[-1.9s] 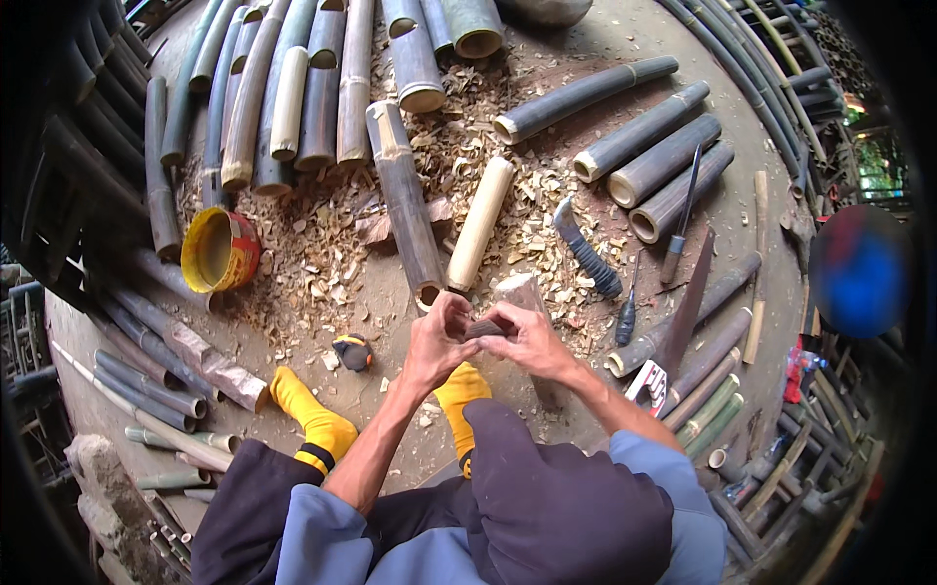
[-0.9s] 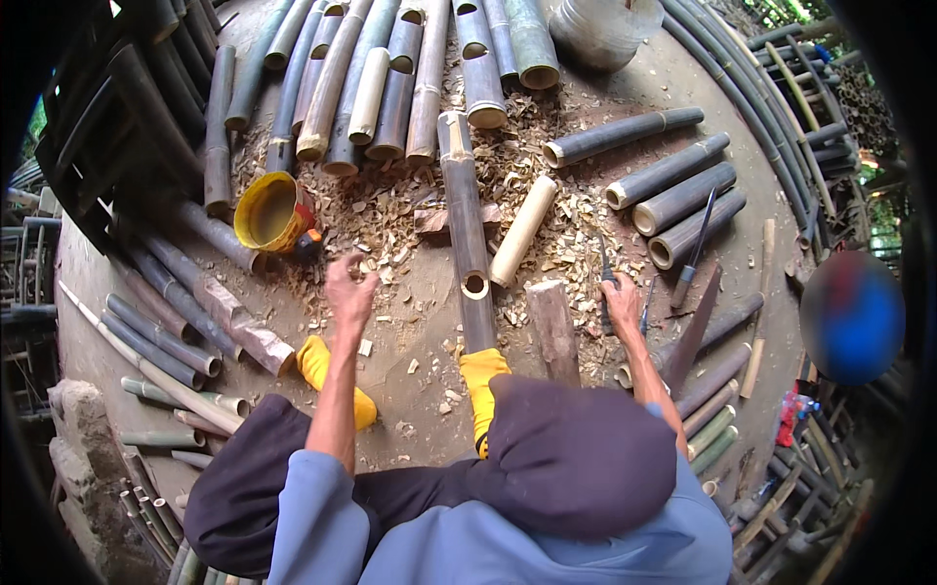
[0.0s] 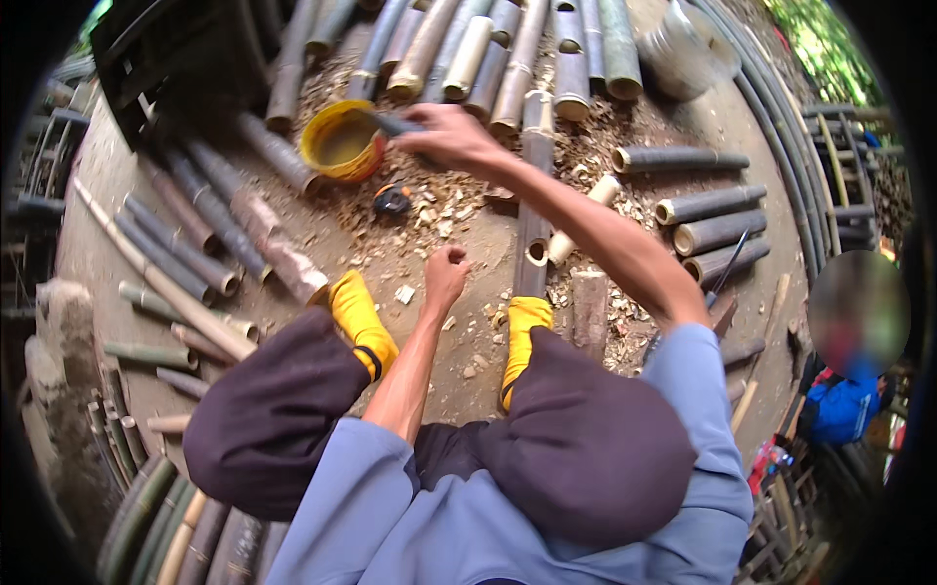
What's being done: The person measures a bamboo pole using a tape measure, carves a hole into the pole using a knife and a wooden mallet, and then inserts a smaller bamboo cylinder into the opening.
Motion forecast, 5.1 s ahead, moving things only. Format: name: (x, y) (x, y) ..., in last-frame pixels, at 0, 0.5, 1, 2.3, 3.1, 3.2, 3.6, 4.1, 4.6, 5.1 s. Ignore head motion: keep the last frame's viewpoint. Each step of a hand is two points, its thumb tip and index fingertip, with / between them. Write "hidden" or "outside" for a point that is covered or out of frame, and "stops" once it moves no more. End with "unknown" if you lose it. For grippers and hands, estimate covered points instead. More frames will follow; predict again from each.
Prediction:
curved knife with black wrapped handle: (403, 127) (512, 177) (614, 214) (611, 257) (594, 279) (594, 281) (592, 267) (574, 295) (565, 302) (566, 296)
dark bamboo pole with a round hole: (536, 197) (536, 197) (536, 197) (536, 197) (539, 200) (534, 202) (537, 198) (551, 183) stops
left hand: (465, 264)/(463, 254) (496, 247)/(491, 236) (503, 229)/(501, 203) (516, 213)/(503, 195) (549, 288)/(531, 271) (543, 294)/(527, 277) (544, 292)/(528, 274) (560, 282)/(568, 291) (553, 284)/(563, 292) (562, 280)/(563, 297)
right hand: (398, 145)/(403, 135) (505, 236)/(513, 201) (575, 235)/(595, 231) (593, 278)/(599, 265) (583, 305)/(591, 271) (582, 308)/(591, 271) (577, 294)/(589, 260) (593, 319)/(571, 276) (590, 316)/(559, 285) (573, 309)/(565, 282)

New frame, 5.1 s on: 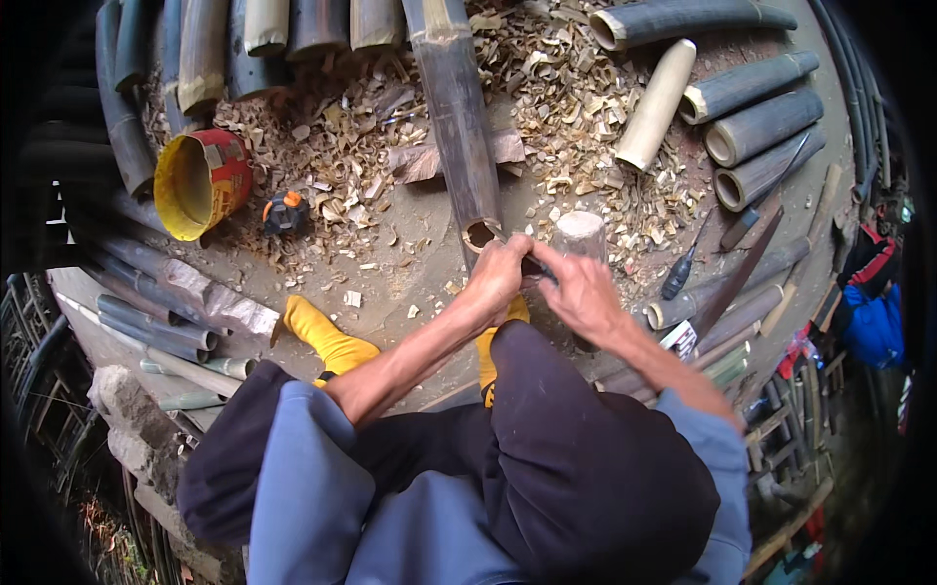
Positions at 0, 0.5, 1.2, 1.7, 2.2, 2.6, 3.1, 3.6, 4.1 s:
curved knife with black wrapped handle: (534, 266) (559, 193) (561, 232) (564, 223) (505, 250) (449, 299) (398, 227) (394, 249) (393, 260)
left hand: (527, 242)/(535, 257) (495, 220)/(519, 201) (520, 228)/(537, 222) (511, 218)/(530, 215) (504, 304)/(484, 271) (451, 328)/(431, 314) (348, 220)/(358, 211) (350, 240)/(357, 226) (350, 263)/(353, 248)
right hand: (547, 281)/(533, 241) (538, 213)/(545, 207) (560, 239)/(544, 220) (537, 230)/(535, 219) (521, 282)/(512, 224) (447, 308)/(447, 301) (398, 250)/(398, 211) (398, 259)/(390, 229) (404, 274)/(394, 240)

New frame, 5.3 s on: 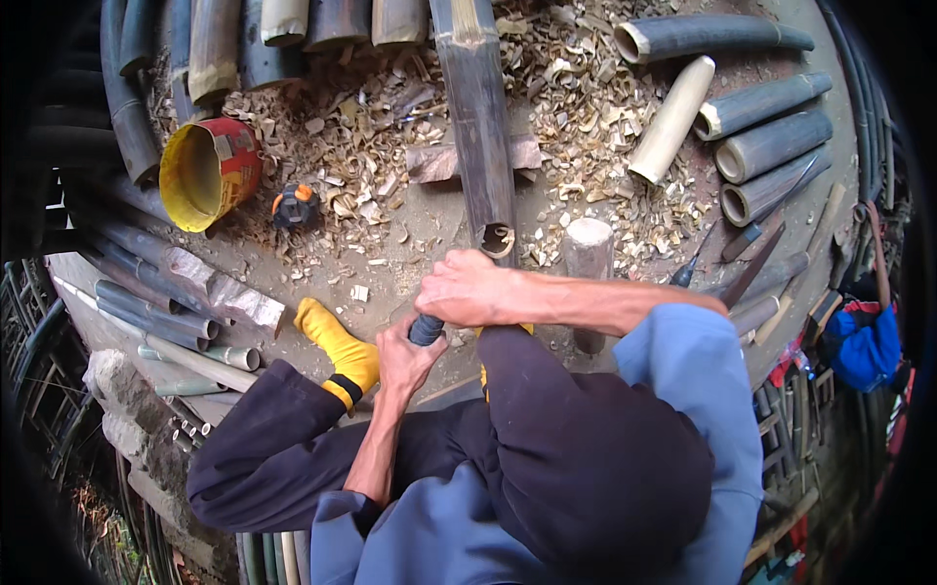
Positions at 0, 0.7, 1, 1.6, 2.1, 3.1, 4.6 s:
curved knife with black wrapped handle: (447, 300) (414, 233) (479, 325) (424, 224) (425, 291) (417, 276) (570, 245)
left hand: (425, 333)/(416, 304) (361, 217)/(370, 212) (477, 359)/(459, 332) (377, 218)/(379, 209) (405, 324)/(397, 305) (388, 301)/(369, 278) (533, 233)/(556, 229)
right hand: (435, 290)/(417, 289) (421, 253)/(415, 219) (475, 330)/(471, 321) (437, 232)/(431, 211) (434, 287)/(421, 272) (453, 281)/(437, 246) (583, 248)/(546, 235)

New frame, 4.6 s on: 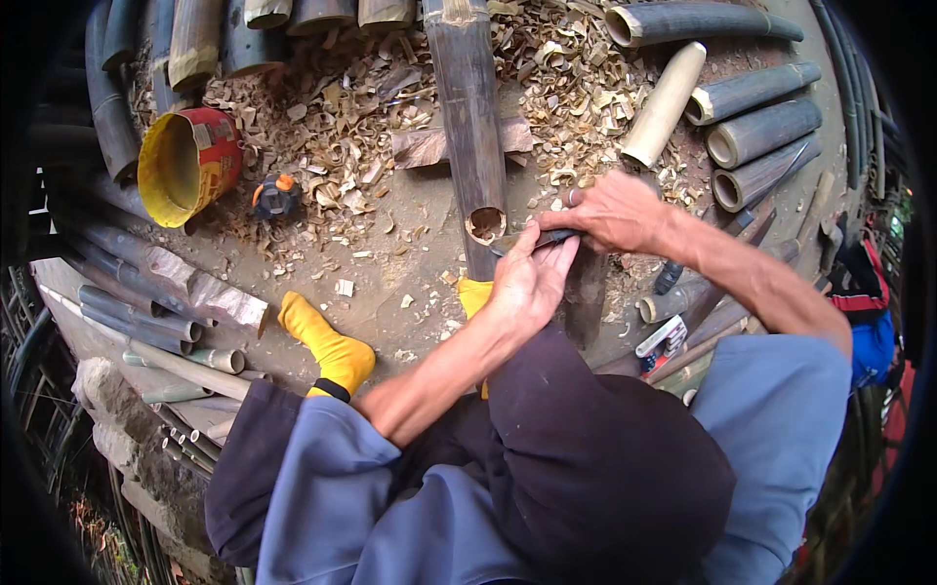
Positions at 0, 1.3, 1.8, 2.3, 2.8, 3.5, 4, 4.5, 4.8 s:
curved knife with black wrapped handle: (568, 230) (591, 145) (583, 120) (583, 120) (583, 120) (583, 120) (561, 96) (595, 190) (452, 278)
short pale peeled bamboo cylinder: (663, 105) (663, 105) (672, 108) (517, 209) (537, 280) (516, 250) (484, 274) (328, 189) (328, 189)
left hand: (529, 218)/(552, 214) (490, 236)/(490, 226) (511, 228)/(505, 209) (564, 151)/(548, 120) (607, 302)/(588, 278) (577, 309)/(554, 246) (542, 374)/(547, 353) (538, 300)/(483, 200) (398, 321)/(392, 286)
right hand: (580, 234)/(542, 220) (579, 173)/(597, 149) (630, 127)/(629, 122) (523, 334)/(494, 291) (504, 237)/(514, 198) (578, 235)/(557, 129) (559, 134)/(584, 91) (589, 233)/(575, 177) (451, 311)/(422, 277)

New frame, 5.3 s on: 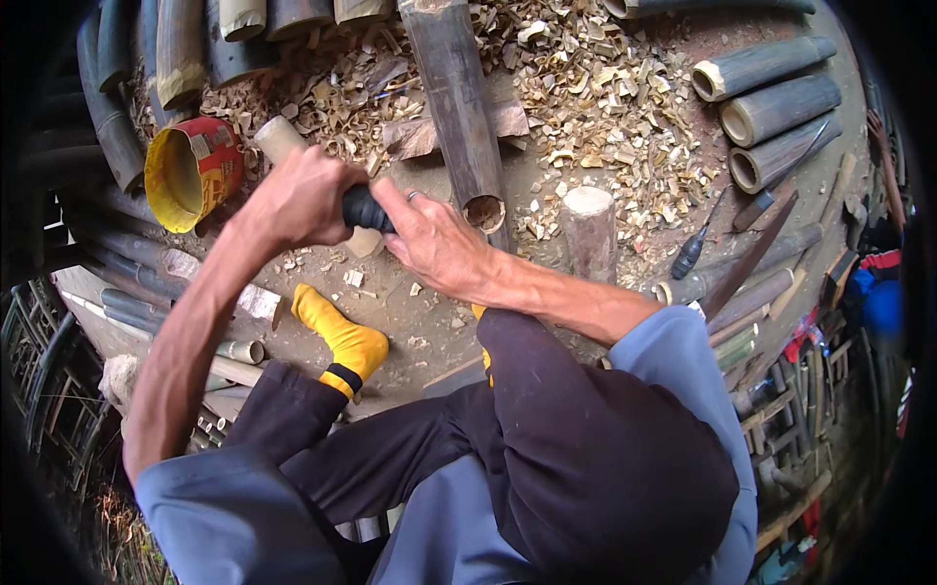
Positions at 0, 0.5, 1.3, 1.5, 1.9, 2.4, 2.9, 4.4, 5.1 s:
curved knife with black wrapped handle: (384, 212) (468, 308) (403, 198) (430, 159) (380, 217) (454, 304) (402, 256) (579, 192) (527, 277)
left hand: (340, 219)/(347, 202) (470, 344)/(455, 319) (348, 196)/(363, 174) (373, 137)/(383, 133) (330, 215)/(346, 202) (449, 341)/(442, 323) (372, 285)/(372, 253) (529, 202)/(558, 187) (511, 243)/(526, 261)
right hand: (395, 234)/(387, 194) (470, 317)/(454, 311) (419, 213)/(398, 174) (428, 184)/(435, 135) (400, 231)/(383, 195) (447, 303)/(436, 295) (405, 260)/(384, 246) (587, 188)/(541, 195) (530, 300)/(516, 247)

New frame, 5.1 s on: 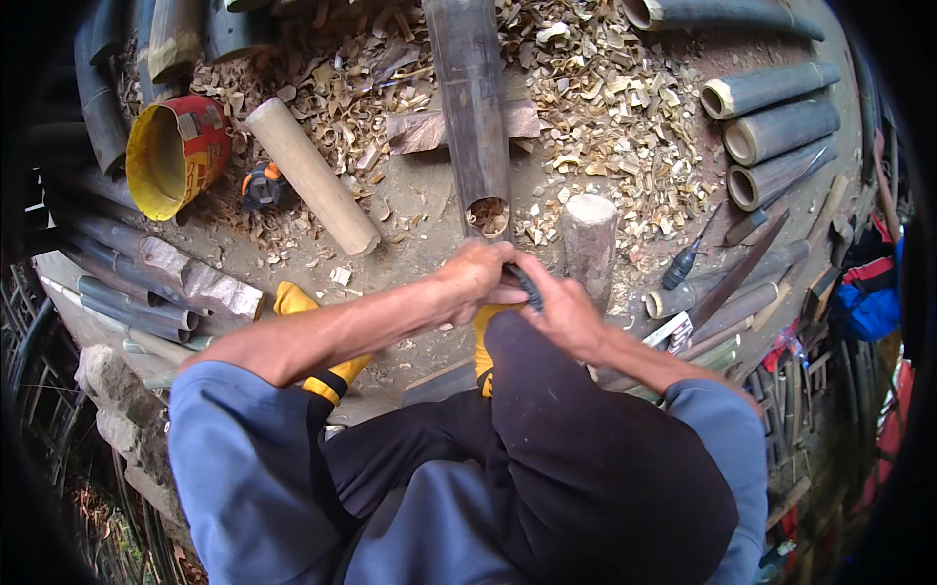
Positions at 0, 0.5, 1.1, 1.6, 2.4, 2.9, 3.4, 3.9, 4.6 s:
curved knife with black wrapped handle: (523, 282) (570, 213) (604, 222) (632, 141) stops
short pale peeled bamboo cylinder: (312, 178) (312, 178) (311, 173) (405, 243) (474, 234) (520, 345) (462, 364) (398, 346) (563, 301)
left hand: (506, 247)/(521, 266) (535, 204)/(555, 197) (353, 205)/(307, 206) (470, 262)/(450, 220) (560, 175)/(473, 111) (610, 332)/(602, 323) (610, 309)/(580, 268) (437, 297)/(404, 278) (636, 280)/(634, 257)
right hand: (524, 305)/(512, 251) (574, 212)/(554, 188) (605, 228)/(601, 211) (463, 318)/(466, 244) (473, 243)/(498, 191) (525, 228)/(530, 194) (469, 436)/(458, 311) (659, 235)/(681, 179) (565, 277)/(622, 236)

